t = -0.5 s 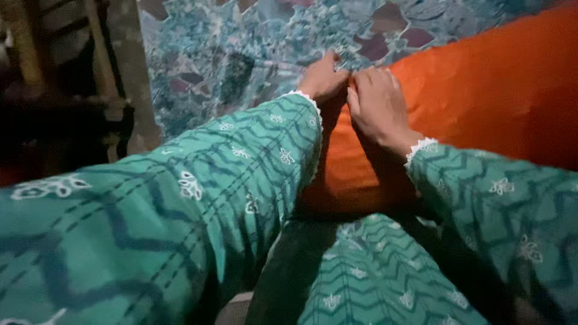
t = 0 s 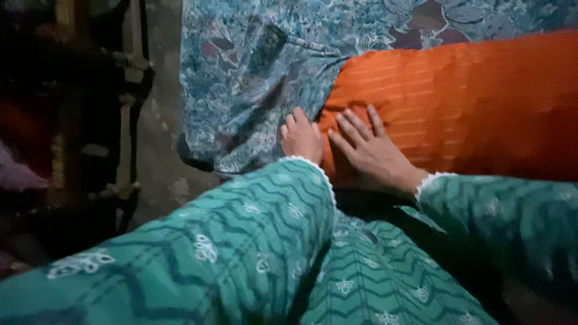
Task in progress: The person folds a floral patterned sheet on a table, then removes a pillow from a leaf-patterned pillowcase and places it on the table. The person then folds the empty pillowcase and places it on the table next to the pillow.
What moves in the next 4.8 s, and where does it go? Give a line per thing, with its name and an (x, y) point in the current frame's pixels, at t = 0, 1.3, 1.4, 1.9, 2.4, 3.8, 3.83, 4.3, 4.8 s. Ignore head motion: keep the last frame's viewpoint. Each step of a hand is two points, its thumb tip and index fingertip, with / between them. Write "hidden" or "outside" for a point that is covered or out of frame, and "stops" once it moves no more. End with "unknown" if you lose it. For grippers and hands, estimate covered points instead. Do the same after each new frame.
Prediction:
orange pillow: (447, 113) (495, 101) (505, 100) (491, 102) (512, 91) (490, 105) (488, 106) (477, 106) outside
blue floral pillowcase: (266, 104) (290, 112) (290, 110) (289, 82) (310, 78) (349, 99) (348, 100) (342, 104) outside
left hand: (316, 121)/(301, 113) (375, 123)/(369, 138) (365, 115)/(353, 121) (364, 72)/(351, 69) (406, 39)/(379, 41) (334, 22)/(328, 30) (326, 30)/(315, 34) (296, 82)/(285, 92) outside
right hand: (345, 160)/(335, 129) (361, 106)/(356, 84) (360, 106)/(354, 90) (399, 83)/(422, 49) (423, 63)/(426, 50) (384, 53)/(402, 49) (383, 57)/(403, 52) (379, 73)/(410, 54) outside

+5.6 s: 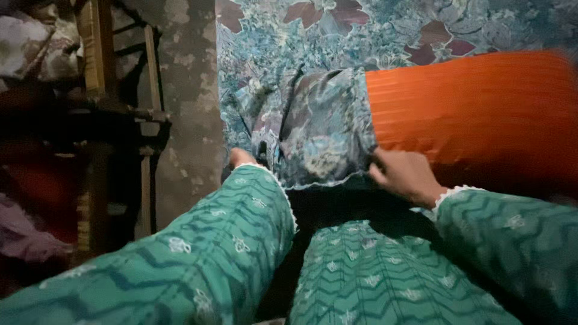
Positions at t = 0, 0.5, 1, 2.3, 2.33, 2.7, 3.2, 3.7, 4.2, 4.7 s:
orange pillow: (461, 122) (463, 120) (501, 103) (487, 124) (480, 125) (504, 103) (478, 128) (478, 133) (471, 144) (472, 140)
blue floral pillowcase: (312, 126) (325, 125) (338, 101) (347, 112) (345, 113) (365, 109) (348, 114) (354, 118) (350, 122) (347, 124)
left hand: (249, 148)/(247, 152) (346, 127)/(330, 112) (397, 77)/(379, 68) (435, 66)/(427, 81) (433, 64)/(424, 77) (371, 64)/(364, 62) (382, 87)/(375, 93) (365, 94)/(356, 91) (365, 103)/(357, 103) (363, 114)/(358, 116)
right hand: (373, 170)/(382, 160) (388, 127)/(400, 123) (407, 126)/(409, 112) (388, 78)/(397, 86) (389, 79)/(396, 85) (419, 69)/(423, 75) (371, 69)/(372, 72) (393, 75)/(400, 73) (368, 74)/(372, 72) (367, 63)/(364, 65)

